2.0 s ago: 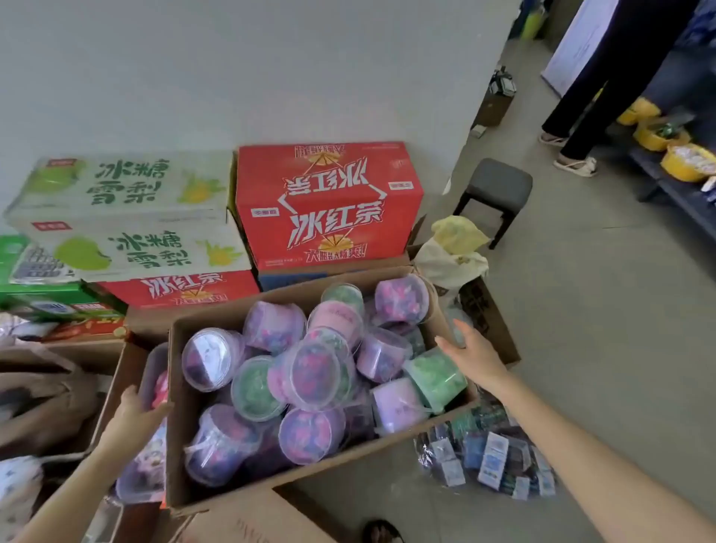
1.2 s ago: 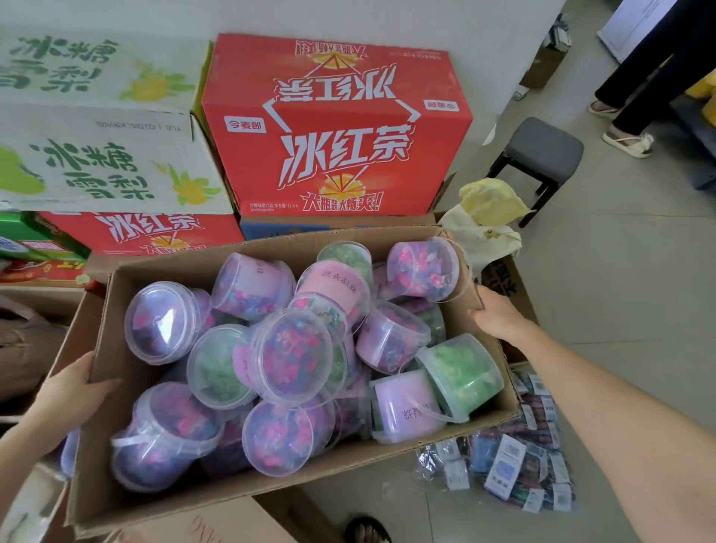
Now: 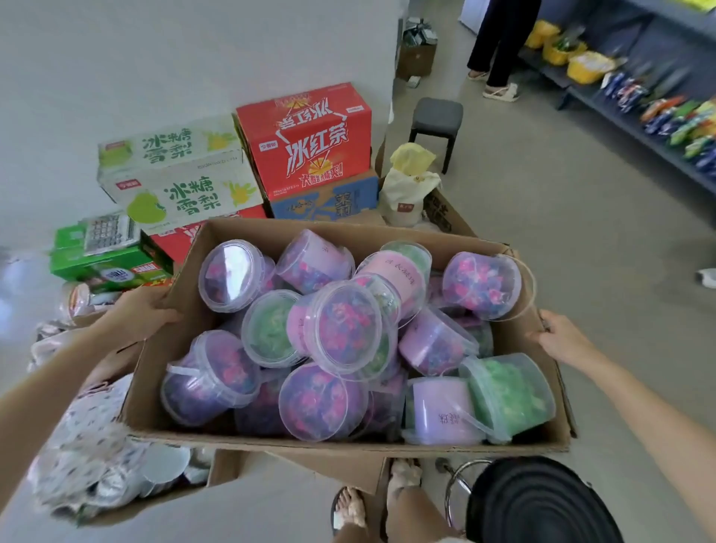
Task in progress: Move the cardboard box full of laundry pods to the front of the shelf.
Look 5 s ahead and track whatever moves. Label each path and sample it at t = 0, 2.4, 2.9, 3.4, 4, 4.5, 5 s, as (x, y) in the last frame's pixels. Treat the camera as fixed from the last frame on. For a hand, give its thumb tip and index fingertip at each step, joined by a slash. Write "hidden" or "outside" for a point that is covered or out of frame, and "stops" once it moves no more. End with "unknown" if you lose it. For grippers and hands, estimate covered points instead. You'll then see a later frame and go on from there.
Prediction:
open cardboard box of laundry pod tubs: (345, 341) outside hidden hidden hidden hidden hidden

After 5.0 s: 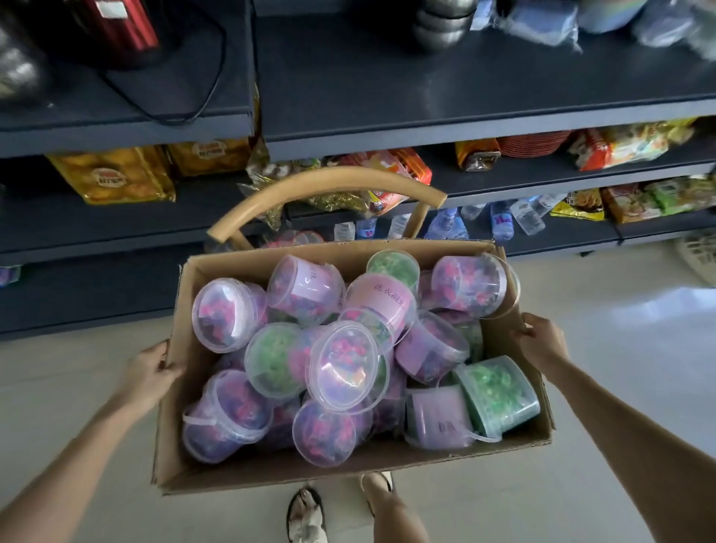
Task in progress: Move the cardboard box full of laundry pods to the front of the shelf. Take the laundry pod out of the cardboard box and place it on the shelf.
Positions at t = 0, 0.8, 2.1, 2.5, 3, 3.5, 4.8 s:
open cardboard box of laundry pod tubs: (352, 364) (353, 345) (356, 345) (356, 345) (356, 345) (356, 345) hidden
clear laundry pod tub with pink label: (379, 305) (379, 305) (313, 293) (237, 313) (203, 344) (166, 338) hidden
clear laundry pod tub with pink label: (339, 364) (339, 364) (339, 364) (359, 324) (362, 304) (368, 289) outside
left hand: (176, 373)/(177, 352) (197, 354)/(196, 344) (270, 383)/(223, 246) (202, 397)/(159, 309) (161, 440)/(102, 365) (89, 447)/(29, 357) unknown
right hand: (518, 337)/(511, 336) (508, 331)/(511, 311) (281, 375)/(295, 270) (300, 383)/(348, 309) (327, 346)/(354, 305) (344, 312)/(347, 303) unknown

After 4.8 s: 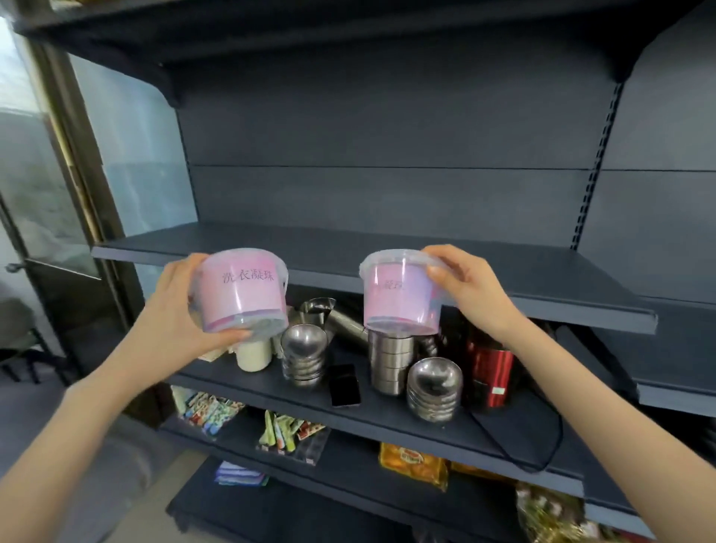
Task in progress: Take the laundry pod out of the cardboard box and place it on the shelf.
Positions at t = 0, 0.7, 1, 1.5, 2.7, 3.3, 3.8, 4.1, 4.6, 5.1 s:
clear laundry pod tub with pink label: (242, 293) (189, 217) (154, 204) (140, 205) (148, 207) (165, 197) (200, 192) (222, 200) (240, 205) (234, 205)
clear laundry pod tub with pink label: (402, 292) (294, 208) (254, 207) (212, 203) (197, 204) (173, 187) (173, 187) (197, 201) (198, 204) (193, 201)
left hand: (255, 339)/(233, 265) (199, 246)/(181, 204) (165, 232)/(146, 193) (149, 230)/(134, 195) (164, 232)/(147, 198) (187, 227)/(171, 186) (206, 219)/(207, 184) (206, 205)/(212, 191) (204, 210)/(212, 197) (203, 210)/(211, 196)
right hand: (426, 268)/(416, 258) (310, 194)/(300, 190) (265, 194)/(259, 192) (222, 195)/(218, 190) (204, 232)/(204, 194) (182, 227)/(181, 186) (212, 214)/(216, 182) (240, 222)/(236, 191) (255, 227)/(256, 199) (252, 223)/(248, 199)

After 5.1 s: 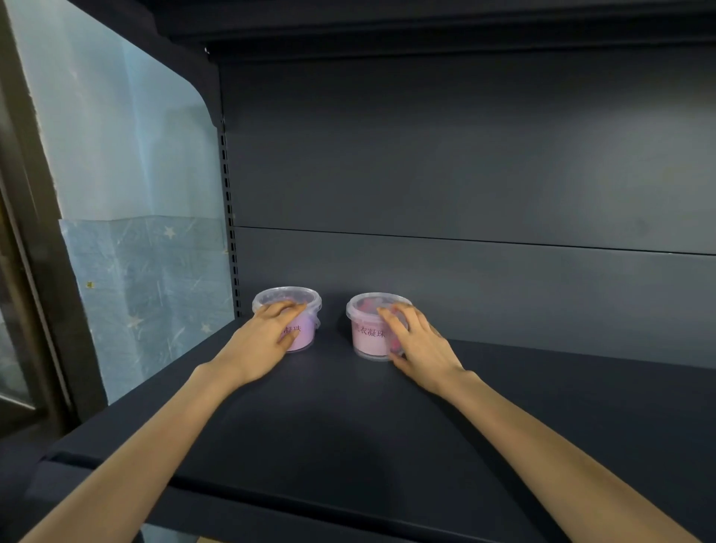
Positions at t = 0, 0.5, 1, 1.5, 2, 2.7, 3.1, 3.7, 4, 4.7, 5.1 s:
left hand: (294, 326)/(305, 295) (398, 343)/(390, 327) outside unknown
right hand: (390, 349)/(380, 302) (548, 380)/(573, 316) unknown

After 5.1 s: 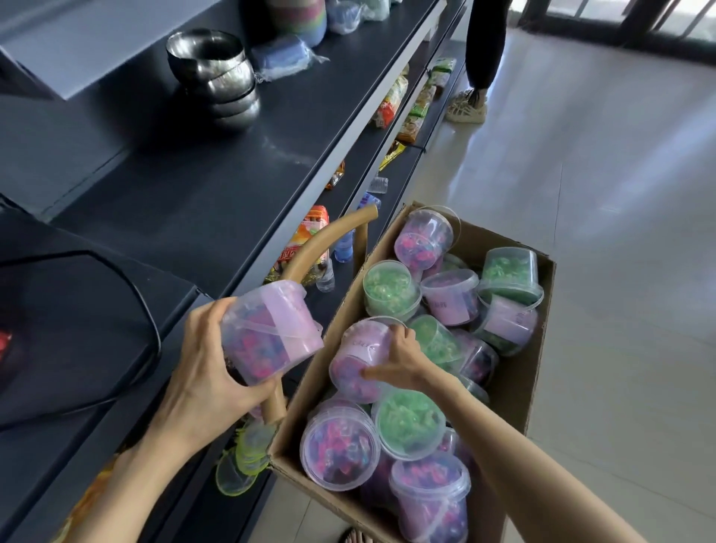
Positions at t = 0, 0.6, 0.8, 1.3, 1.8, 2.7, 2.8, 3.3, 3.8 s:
clear laundry pod tub with pink label: (270, 331) (238, 265) outside hidden hidden hidden hidden hidden hidden
clear laundry pod tub with pink label: (364, 359) (436, 230) (451, 57) hidden hidden hidden hidden hidden hidden
left hand: (287, 387)/(249, 296) (280, 383)/(160, 166) unknown
right hand: (357, 371)/(389, 326) (450, 308)/(472, 145) (491, 254)/outside unknown

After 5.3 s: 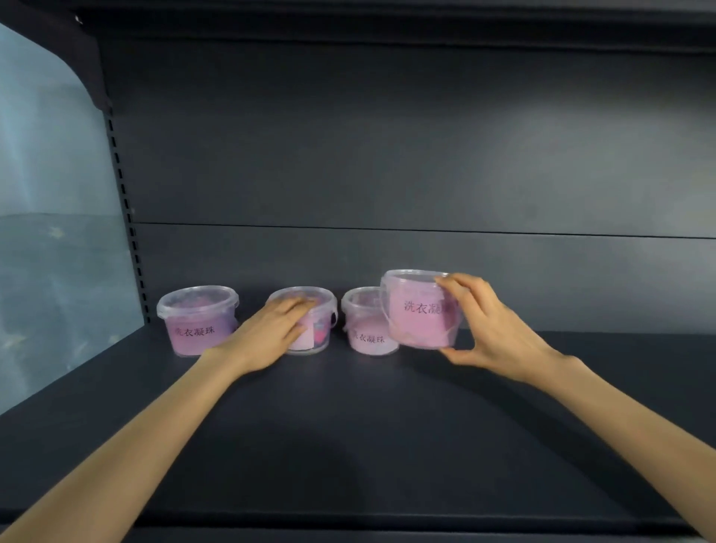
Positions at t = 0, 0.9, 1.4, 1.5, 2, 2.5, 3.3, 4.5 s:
clear laundry pod tub with pink label: (303, 320) (275, 319) (275, 319) (275, 319) (275, 319) hidden hidden hidden
clear laundry pod tub with pink label: (422, 309) (450, 321) (451, 321) (453, 322) (453, 322) (453, 322) hidden hidden
left hand: (305, 321)/(319, 293) (366, 333)/(375, 289) (370, 344)/(370, 297) (365, 350)/(363, 319) (446, 411)/(414, 378) outside/(700, 499) outside outside
right hand: (440, 348)/(435, 279) (471, 351)/(466, 300) (467, 351)/(476, 295) (474, 355)/(489, 300) outside outside unknown

